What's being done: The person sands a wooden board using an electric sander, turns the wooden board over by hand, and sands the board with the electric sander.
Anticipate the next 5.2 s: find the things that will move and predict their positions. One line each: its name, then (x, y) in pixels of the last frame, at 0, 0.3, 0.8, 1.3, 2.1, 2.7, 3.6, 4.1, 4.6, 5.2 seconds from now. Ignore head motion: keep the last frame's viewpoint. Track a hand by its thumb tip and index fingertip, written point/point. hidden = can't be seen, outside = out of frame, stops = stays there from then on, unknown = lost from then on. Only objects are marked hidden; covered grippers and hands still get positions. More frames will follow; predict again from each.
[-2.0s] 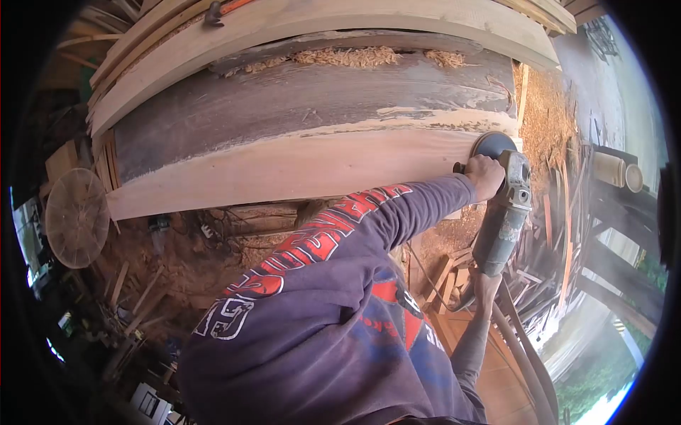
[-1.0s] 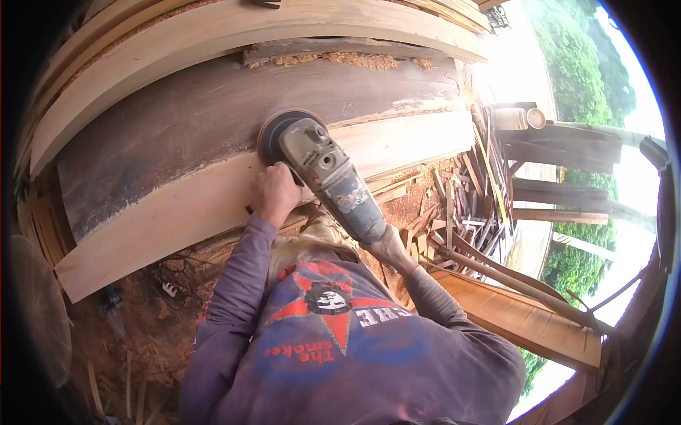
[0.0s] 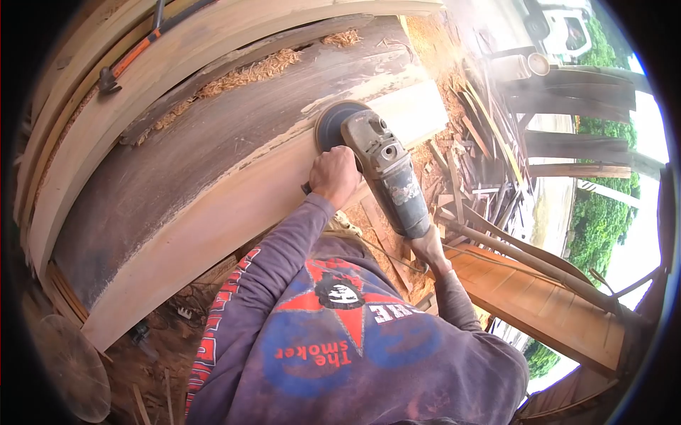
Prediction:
grey electric disc sander: (387, 170) (422, 155) (462, 139) (461, 129) (345, 174) (177, 270) (248, 244) (363, 178) (428, 146) (461, 125)
left hand: (350, 171)/(343, 168) (396, 150)/(387, 147) (444, 127)/(439, 125) (439, 109)/(436, 109) (303, 182)/(295, 178) (163, 285)/(158, 285) (215, 259)/(211, 255) (318, 186)/(313, 182) (395, 137)/(392, 135) (440, 108)/(440, 109)
right hand: (405, 237)/(410, 228) (436, 220)/(439, 213) (462, 200)/(462, 199) (458, 189)/(458, 188) (377, 241)/(383, 235) (232, 306)/(236, 290) (290, 300)/(301, 285) (393, 243)/(398, 234) (438, 211)/(440, 206) (458, 186)/(458, 185)

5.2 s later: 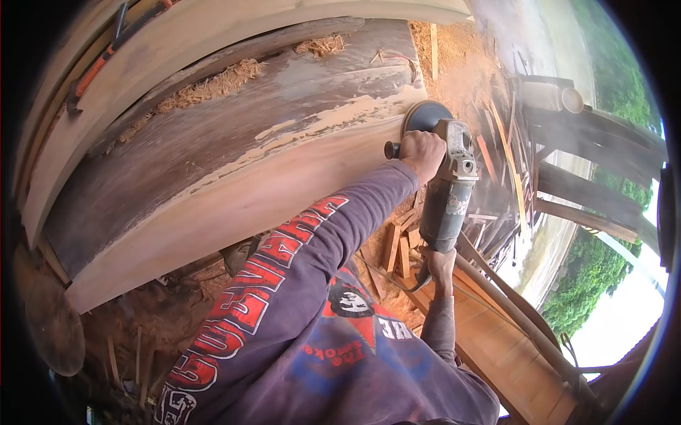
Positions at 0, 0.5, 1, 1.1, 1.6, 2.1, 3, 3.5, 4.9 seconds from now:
grey electric disc sander: (449, 178) (396, 223) (239, 251) (205, 260) (124, 283) (162, 279) (89, 302) (70, 304) (109, 305)
left hand: (427, 154)/(427, 155) (374, 201)/(374, 199) (203, 261)/(198, 256) (174, 270)/(171, 266) (118, 297)/(116, 296) (143, 287)/(143, 285) (90, 305)/(90, 304) (74, 314)/(75, 314) (104, 315)/(103, 310)
right hand: (425, 247)/(427, 245) (371, 289)/(376, 285) (273, 307)/(282, 298) (250, 312)/(258, 302) (168, 319)/(174, 306) (213, 324)/(221, 316) (111, 332)/(115, 326) (85, 314)/(83, 305) (137, 345)/(139, 333)

